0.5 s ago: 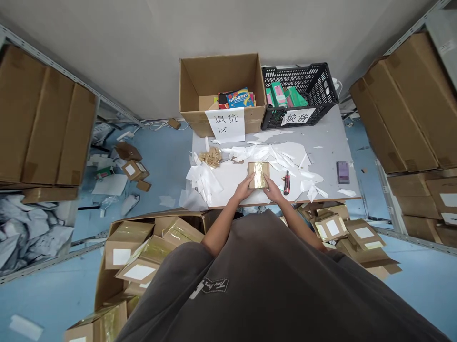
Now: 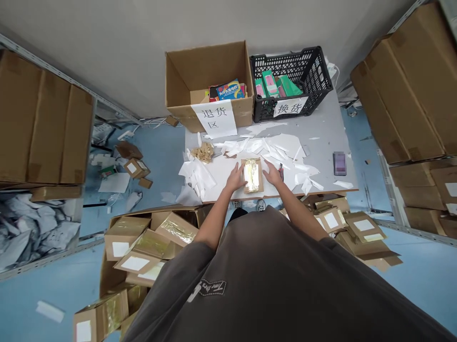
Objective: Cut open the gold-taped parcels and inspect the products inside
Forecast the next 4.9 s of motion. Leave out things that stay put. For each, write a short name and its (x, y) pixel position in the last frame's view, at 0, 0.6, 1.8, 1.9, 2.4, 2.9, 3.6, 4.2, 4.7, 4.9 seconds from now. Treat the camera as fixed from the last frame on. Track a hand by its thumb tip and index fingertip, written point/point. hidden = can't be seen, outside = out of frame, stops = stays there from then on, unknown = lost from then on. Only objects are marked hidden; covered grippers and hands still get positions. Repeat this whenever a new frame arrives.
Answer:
small gold-taped cardboard parcel: (252, 176) (259, 172) (263, 170) (264, 170) (252, 175) stops
red and black utility knife: (281, 173) (279, 166) (281, 182) (284, 177) (272, 164) (275, 181) (278, 184) (273, 191) (278, 188) (277, 187)
left hand: (248, 183)/(244, 162) (262, 185)/(249, 164) (264, 180)/(254, 164) (263, 181)/(255, 164) (261, 185)/(262, 175) (257, 190)/(258, 178) (256, 192)/(258, 181) (257, 191)/(257, 179) (256, 179)/(256, 167) (257, 178)/(256, 167)
right hand: (264, 170)/(264, 160) (277, 165)/(277, 162) (274, 183)/(277, 182) (277, 178)/(281, 178) (264, 172)/(271, 166) (271, 182)/(271, 183) (269, 185)/(272, 188) (269, 191)/(270, 194) (275, 187)/(274, 187) (273, 186)/(272, 185)

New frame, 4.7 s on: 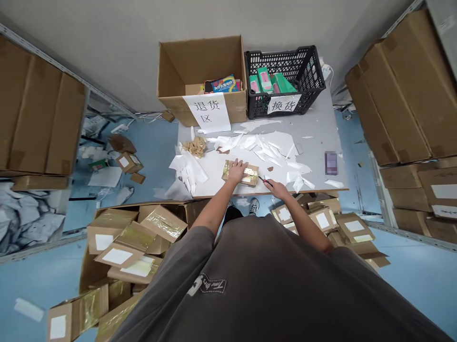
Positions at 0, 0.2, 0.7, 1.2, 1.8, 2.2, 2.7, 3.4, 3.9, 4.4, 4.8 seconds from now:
small gold-taped cardboard parcel: (241, 173) (241, 173) (241, 174) (242, 175) (241, 176) (227, 174) (226, 169) (223, 176) stops
red and black utility knife: (268, 184) (268, 184) (267, 177) (271, 181) (263, 181) (254, 174) (238, 156) (249, 171) (248, 181) (246, 188) (252, 185)
left hand: (247, 175)/(247, 163) (248, 174)/(247, 164) (249, 175)/(247, 166) (248, 173)/(248, 166) (246, 174)/(243, 166) (227, 172)/(218, 169) (224, 183)/(224, 172) (231, 189)/(233, 181) (232, 190)/(233, 178) (232, 190)/(233, 178) (230, 183)/(230, 167)
right hand: (265, 183)/(265, 183) (263, 182)/(263, 181) (265, 178)/(267, 175) (268, 182)/(269, 178) (255, 181)/(263, 180) (243, 176)/(252, 176) (228, 160)/(237, 158) (241, 171)/(246, 171) (243, 183)/(247, 183) (237, 188)/(244, 191) (248, 183)/(251, 188)

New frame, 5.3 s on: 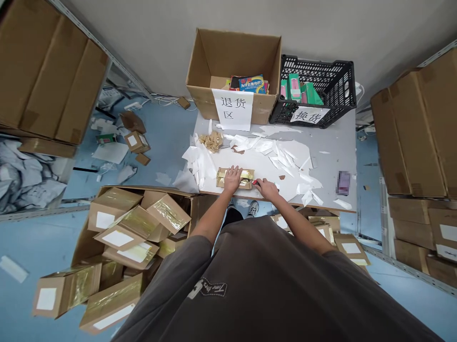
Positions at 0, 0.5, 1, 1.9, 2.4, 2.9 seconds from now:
red and black utility knife: (258, 183) (283, 179) (281, 172) (255, 164) (254, 183) (264, 182)
left hand: (241, 179)/(242, 168) (241, 176)/(242, 168) (240, 176)/(241, 169) (234, 182)/(228, 169) (241, 179)/(235, 173) (229, 176)/(230, 178)
right hand: (251, 188)/(256, 182) (282, 181)/(282, 179) (278, 178)/(279, 176) (246, 163)/(254, 163) (249, 181)/(247, 178) (258, 180)/(256, 175)

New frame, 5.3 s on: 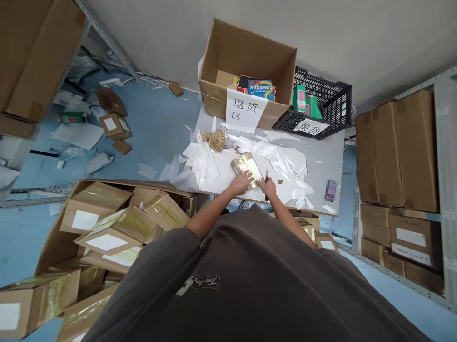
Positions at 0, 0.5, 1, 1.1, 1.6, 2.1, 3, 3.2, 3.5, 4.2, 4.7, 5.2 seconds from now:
small gold-taped cardboard parcel: (246, 170) (239, 177) (240, 180) (240, 182) (241, 181) (241, 180) (240, 181) (240, 181) (242, 184) (240, 183) (241, 183) (249, 185)
red and black utility knife: hidden (264, 182) (264, 190) (265, 192) (264, 198) (264, 196) (261, 191) (260, 190) (263, 193) (281, 188) (262, 191) (265, 181)
left hand: (245, 187)/(253, 180) (245, 191)/(249, 182) (245, 196)/(247, 184) (244, 196)/(247, 185) (247, 196)/(249, 182) (250, 187)/(247, 170) (247, 183)/(245, 173) (246, 183)/(245, 173) (248, 185)/(247, 175) (247, 183)/(245, 175) (246, 185)/(244, 174) (241, 192)/(244, 182)

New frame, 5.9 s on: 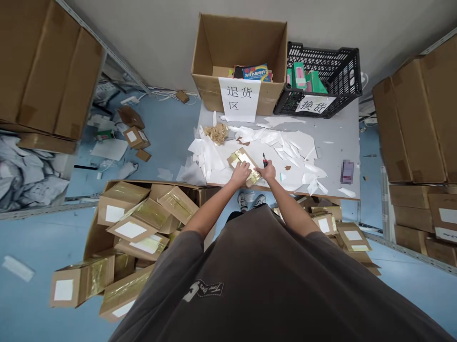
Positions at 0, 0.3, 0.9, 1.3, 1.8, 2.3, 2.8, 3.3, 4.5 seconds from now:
red and black utility knife: (265, 162) (263, 159) (266, 174) (265, 177) (270, 187) (276, 184) (272, 187) (271, 185) (287, 184)
left hand: (247, 177)/(251, 173) (248, 183)/(249, 171) (251, 182)/(249, 168) (249, 183)/(249, 169) (249, 183)/(249, 171) (251, 174)/(252, 163) (251, 173)/(249, 162) (248, 174)/(254, 164) (248, 176)/(249, 167)
right hand: (255, 168)/(264, 164) (254, 163)/(262, 161) (262, 174)/(265, 178) (261, 177)/(265, 180) (257, 182)/(264, 185) (271, 179)/(275, 184) (267, 178)/(269, 183) (270, 177)/(267, 183) (285, 173)/(287, 178)

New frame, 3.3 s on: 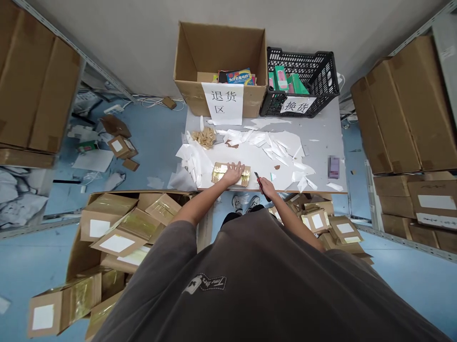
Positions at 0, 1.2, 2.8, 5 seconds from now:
small gold-taped cardboard parcel: (231, 175) (231, 177) (223, 166) (227, 165)
red and black utility knife: (262, 185) (277, 183) (268, 176) (268, 176)
left hand: (239, 176)/(244, 166) (239, 178)/(239, 169) (215, 175)/(218, 167) (234, 185)/(219, 166)
right hand: (260, 178)/(258, 184) (275, 173)/(277, 177) unknown

